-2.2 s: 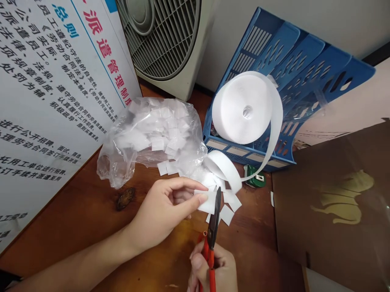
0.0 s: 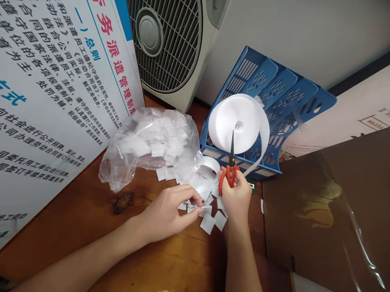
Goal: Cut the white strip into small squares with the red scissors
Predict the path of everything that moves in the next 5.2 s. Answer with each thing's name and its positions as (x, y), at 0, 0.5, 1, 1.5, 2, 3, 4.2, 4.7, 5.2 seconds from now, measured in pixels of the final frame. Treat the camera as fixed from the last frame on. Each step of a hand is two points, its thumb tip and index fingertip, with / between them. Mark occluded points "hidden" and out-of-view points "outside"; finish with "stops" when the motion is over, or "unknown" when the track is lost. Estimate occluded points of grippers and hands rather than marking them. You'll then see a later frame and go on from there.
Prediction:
red-handled scissors: (232, 166) (241, 182) (252, 217) (288, 215) (356, 276) (261, 227) (248, 222) stops
long white strip on a roll: (243, 174) (215, 176) (228, 192) (268, 204) (353, 235) (259, 190) (239, 193) (234, 193) (236, 194)
small white square piece: (204, 210) (204, 210) (212, 229) (210, 263) (210, 225) (210, 220) (208, 212) stops
left hand: (199, 209)/(200, 210) (206, 207)/(203, 204) (216, 221)/(210, 219) (207, 262)/(206, 256) (213, 223)/(202, 220) (212, 219)/(201, 217) (213, 214)/(215, 209) (211, 212)/(212, 205) (210, 213)/(212, 205)
right hand: (220, 172)/(223, 169) (221, 183)/(227, 178) (227, 220)/(228, 213) (260, 220)/(255, 209) (311, 254)/(305, 248) (226, 222)/(228, 219) (226, 214)/(224, 205) unknown

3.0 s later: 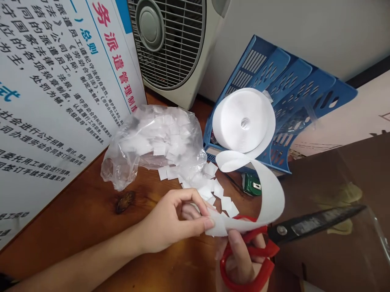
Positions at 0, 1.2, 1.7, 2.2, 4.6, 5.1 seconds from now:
red-handled scissors: (271, 234) (256, 227) (256, 226) (256, 226) hidden hidden
long white strip on a roll: (272, 195) (247, 194) (243, 195) (243, 195) (240, 193) (240, 193)
small white square piece: (214, 225) (212, 215) (210, 213) (211, 213) (204, 206) (204, 207)
left hand: (217, 224)/(204, 220) (217, 218)/(219, 211) (215, 216)/(217, 207) (214, 216)/(216, 208) (207, 205)/(207, 207) (207, 206)/(207, 207)
right hand: (232, 227)/(234, 222) (232, 217)/(229, 207) unknown

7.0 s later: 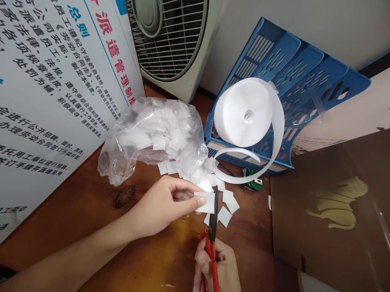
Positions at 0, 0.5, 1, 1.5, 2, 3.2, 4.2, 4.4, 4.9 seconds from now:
red-handled scissors: (212, 237) (263, 215) (251, 234) (258, 235) stops
long white strip on a roll: (244, 179) (244, 179) (244, 179) (244, 179) (220, 158) (241, 182) (236, 193) (237, 190) (237, 189)
small white square piece: (205, 202) (200, 197) (196, 194) (198, 194) (202, 201) (214, 215) (207, 199) stops
left hand: (208, 201)/(207, 203) (198, 198)/(199, 200) (195, 192)/(196, 195) (199, 195)/(199, 197) (203, 200)/(203, 204) (211, 210)/(211, 211) (211, 202)/(210, 195) (212, 203)/(212, 198) (212, 206)/(214, 199)
right hand: (197, 248)/(198, 263) (245, 209)/(246, 215) (250, 248)/(255, 241) (251, 201)/(250, 202) (233, 156)/(234, 154) (211, 209)/(212, 198) stops

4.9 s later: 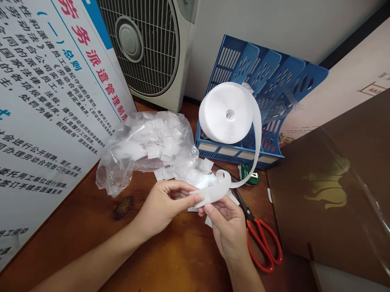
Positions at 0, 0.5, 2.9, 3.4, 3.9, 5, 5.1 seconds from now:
red-handled scissors: (252, 223) (252, 223) hidden (219, 242) stops
long white strip on a roll: (230, 184) (231, 184) (238, 181) (238, 180) (236, 183) stops
small white square piece: (200, 198) (200, 197) (203, 206) stops

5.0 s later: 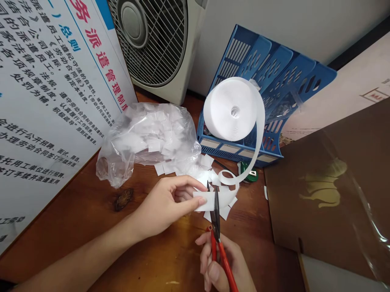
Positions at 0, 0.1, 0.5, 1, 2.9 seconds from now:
red-handled scissors: (217, 235) (217, 235) (217, 237) (216, 237) (270, 241)
long white strip on a roll: (236, 180) (238, 182) (239, 179) (234, 178) (228, 176)
right hand: (208, 264)/(197, 244) (208, 258)/(197, 247) (206, 259)/(196, 249) (206, 257)/(197, 249) (264, 251)/(271, 251)

